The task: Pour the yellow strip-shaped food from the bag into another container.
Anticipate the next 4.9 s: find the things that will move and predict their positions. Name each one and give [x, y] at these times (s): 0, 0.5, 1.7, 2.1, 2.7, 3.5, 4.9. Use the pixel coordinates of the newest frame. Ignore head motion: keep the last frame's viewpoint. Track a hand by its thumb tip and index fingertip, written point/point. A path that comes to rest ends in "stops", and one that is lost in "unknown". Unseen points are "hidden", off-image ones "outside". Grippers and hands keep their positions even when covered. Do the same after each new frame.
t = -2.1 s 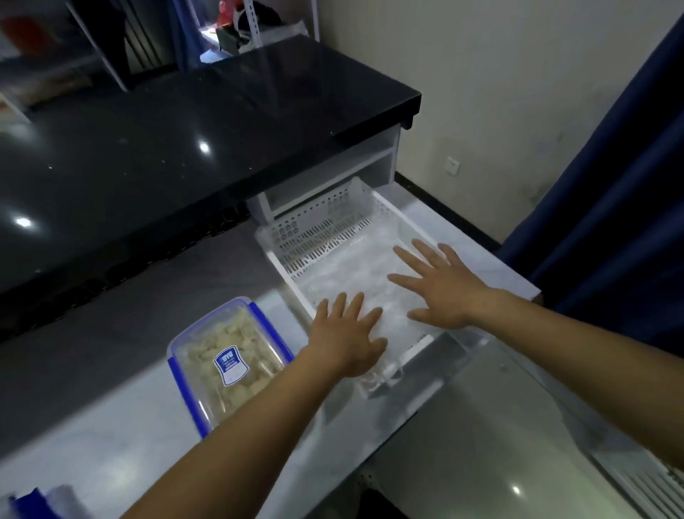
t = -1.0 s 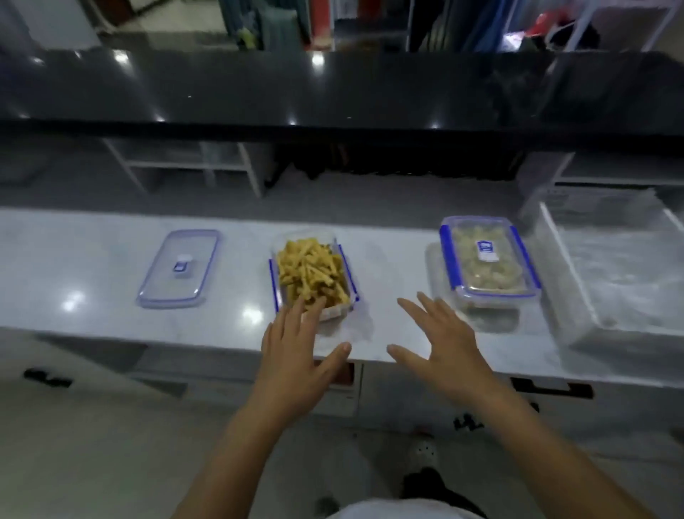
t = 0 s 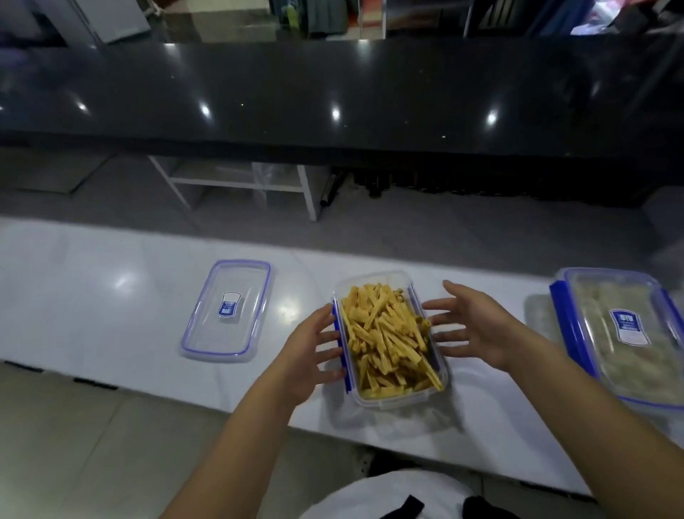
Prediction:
clear container of yellow food strips: [388, 342] [388, 333] [400, 332] [402, 344] [394, 319] [396, 324] [401, 298]
single yellow food strip: [430, 372] [426, 368] [463, 373] [463, 385] [480, 380] [486, 354] hidden
left hand: [336, 305]/[350, 319] [349, 288]/[358, 301] [359, 322]/[371, 291] [363, 334]/[370, 294] [358, 316]/[370, 279] [361, 320]/[360, 288] [363, 300]/[365, 276]
right hand: [442, 285]/[423, 311] [427, 278]/[413, 289] [446, 312]/[430, 291] [450, 318]/[433, 296] [443, 304]/[428, 282] [483, 364]/[490, 365] [441, 280]/[442, 279]

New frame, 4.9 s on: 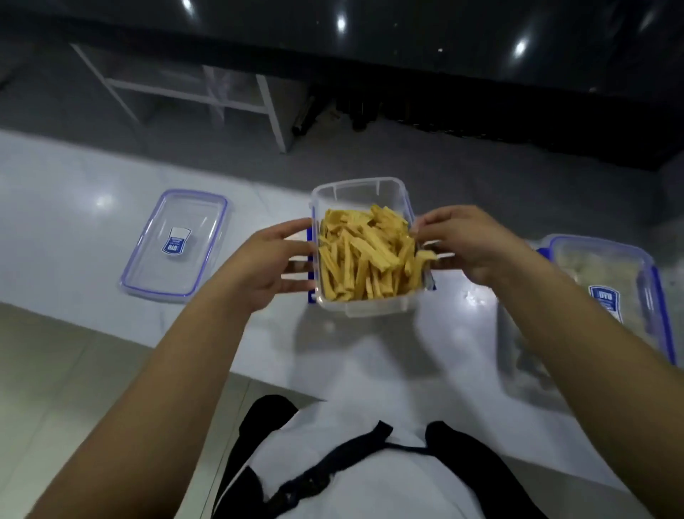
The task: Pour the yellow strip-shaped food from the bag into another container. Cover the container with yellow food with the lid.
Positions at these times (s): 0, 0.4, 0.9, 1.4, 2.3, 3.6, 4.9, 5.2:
clear container of yellow food strips: [368, 250] [367, 255] [347, 276] [338, 282] [338, 282] [337, 273] [330, 275] [336, 281]
clear lid with blue rim: [176, 243] [176, 243] [176, 243] [176, 239] [217, 242] [315, 311] [317, 243] [309, 260]
left hand: [316, 251]/[324, 223] [318, 261]/[328, 230] [298, 274]/[307, 243] [211, 258]/[156, 220] [194, 244]/[214, 198] [281, 288]/[288, 237] [273, 278]/[274, 234] [275, 277]/[275, 236]
right hand: [409, 236]/[409, 235] [407, 244]/[409, 242] [391, 265]/[386, 266] [326, 258]/[340, 211] [256, 233]/[279, 220] [272, 376]/[336, 298] [275, 279]/[332, 230] [267, 292]/[332, 247]

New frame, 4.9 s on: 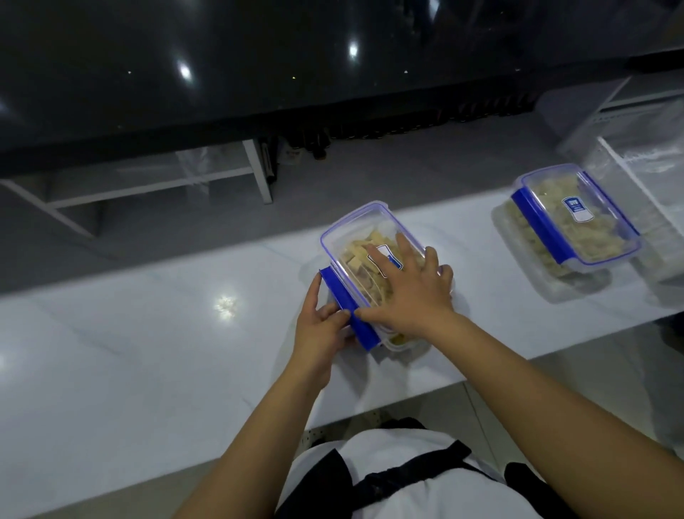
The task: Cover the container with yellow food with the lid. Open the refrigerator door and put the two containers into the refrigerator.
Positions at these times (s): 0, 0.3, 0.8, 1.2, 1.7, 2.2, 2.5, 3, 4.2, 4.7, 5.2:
clear container of yellow food strips: [376, 287] [384, 289] [386, 291] [383, 293] [383, 289] [387, 293] [385, 294] [385, 293] [400, 304] [506, 394] outside
clear lid with blue rim: [382, 260] [391, 275] [396, 280] [395, 280] [394, 279] [395, 280] [393, 281] [393, 281] [405, 301] [532, 407] outside
left hand: [351, 310]/[324, 274] [353, 308]/[325, 275] [350, 310]/[326, 274] [345, 300]/[322, 272] [377, 303]/[337, 261] [378, 300]/[342, 258] [377, 302]/[341, 261] [377, 302]/[343, 261] [371, 327]/[363, 284] [469, 416]/[473, 374] outside
right hand: [356, 309]/[374, 246] [362, 322]/[390, 258] [369, 322]/[396, 257] [381, 312]/[391, 261] [385, 320]/[388, 264] [429, 270]/[433, 248] [426, 273]/[427, 261] [421, 278]/[423, 251] [431, 340]/[443, 318] [530, 472]/[545, 448] outside

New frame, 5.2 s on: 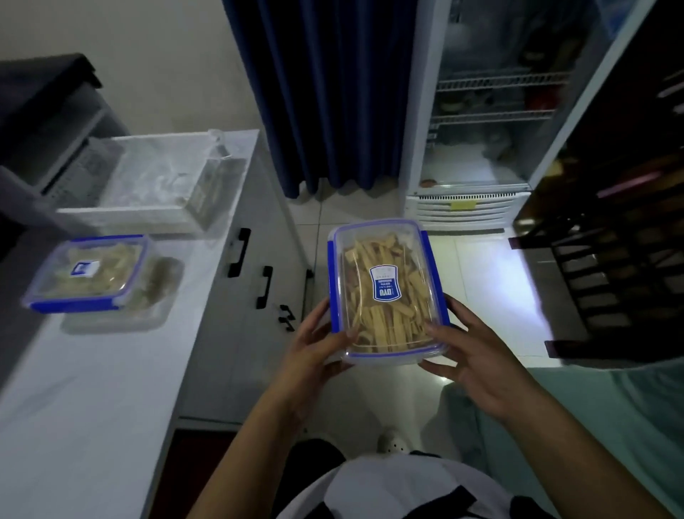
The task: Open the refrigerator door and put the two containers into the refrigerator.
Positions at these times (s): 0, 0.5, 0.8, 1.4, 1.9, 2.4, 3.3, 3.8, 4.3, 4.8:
clear container of yellow food strips: [385, 292] [439, 180] [468, 110] [522, 59] [517, 46] [517, 58] [640, 111] outside outside outside
clear lid with blue rim: [385, 284] [440, 173] [469, 104] [523, 53] [519, 40] [522, 51] [652, 103] outside outside outside
glass refrigerator door: [502, 86] [502, 86] [502, 86] [502, 86] [509, 90] [509, 95] [574, 109] [624, 115] [649, 108] [663, 103]
left hand: [356, 340]/[338, 301] [411, 202]/[401, 190] [439, 128]/[438, 115] [474, 44]/[450, 42] [447, 29]/[436, 20] [442, 36]/[436, 25] [553, 104]/[562, 79] outside outside outside
right hand: [424, 330]/[426, 296] [465, 204]/[467, 197] [486, 132]/[495, 126] [540, 74]/[536, 73] [534, 59]/[533, 61] [527, 77]/[531, 78] [636, 148]/[640, 149] outside outside outside

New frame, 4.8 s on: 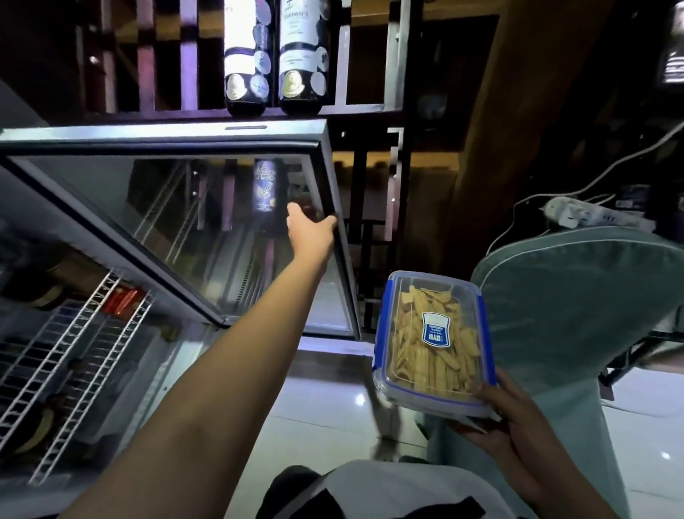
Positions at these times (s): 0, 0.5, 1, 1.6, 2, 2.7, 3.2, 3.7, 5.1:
clear container of yellow food strips: [433, 342] [253, 354] [42, 414] [33, 348] [23, 344] [5, 338] [9, 337] [18, 336] [18, 336]
clear lid with blue rim: [435, 331] [242, 344] [20, 410] [17, 343] [7, 338] outside outside stops
glass refrigerator door: [214, 235] [144, 213] stops
left hand: [331, 216]/[301, 206] [164, 393]/[153, 346] outside outside [15, 355]/outside [41, 356]/outside [54, 367]/[3, 361] [65, 372]/[10, 364] outside
right hand: [474, 387]/[464, 359] [277, 388]/[278, 359] [42, 432]/[65, 399] [39, 327]/[51, 312] [36, 335]/[30, 311] [58, 339]/[32, 319] [58, 347]/[35, 329] [70, 350]/[37, 330] outside

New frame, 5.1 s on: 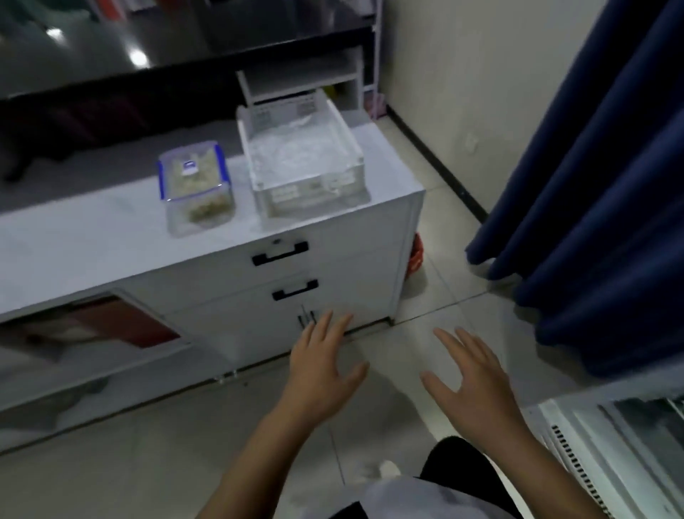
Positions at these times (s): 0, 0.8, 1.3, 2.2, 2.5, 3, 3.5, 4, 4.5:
lidded container of pale round food: [196, 182] [196, 182] [196, 182] [184, 236] [179, 236] [278, 284] [448, 389] [678, 449] outside
left hand: [364, 358]/[346, 308] [219, 247]/[191, 222] [158, 249]/[133, 237] [123, 241]/[134, 233] [125, 242]/[135, 236] [225, 293]/[245, 274] [393, 380]/[419, 350] [611, 397]/[642, 377] outside
right hand: [420, 371]/[433, 326] [228, 238]/[219, 208] [175, 211]/[174, 175] [178, 236]/[196, 229] [172, 238]/[186, 235] [264, 316]/[293, 301] [428, 456]/[484, 449] [675, 504]/outside outside

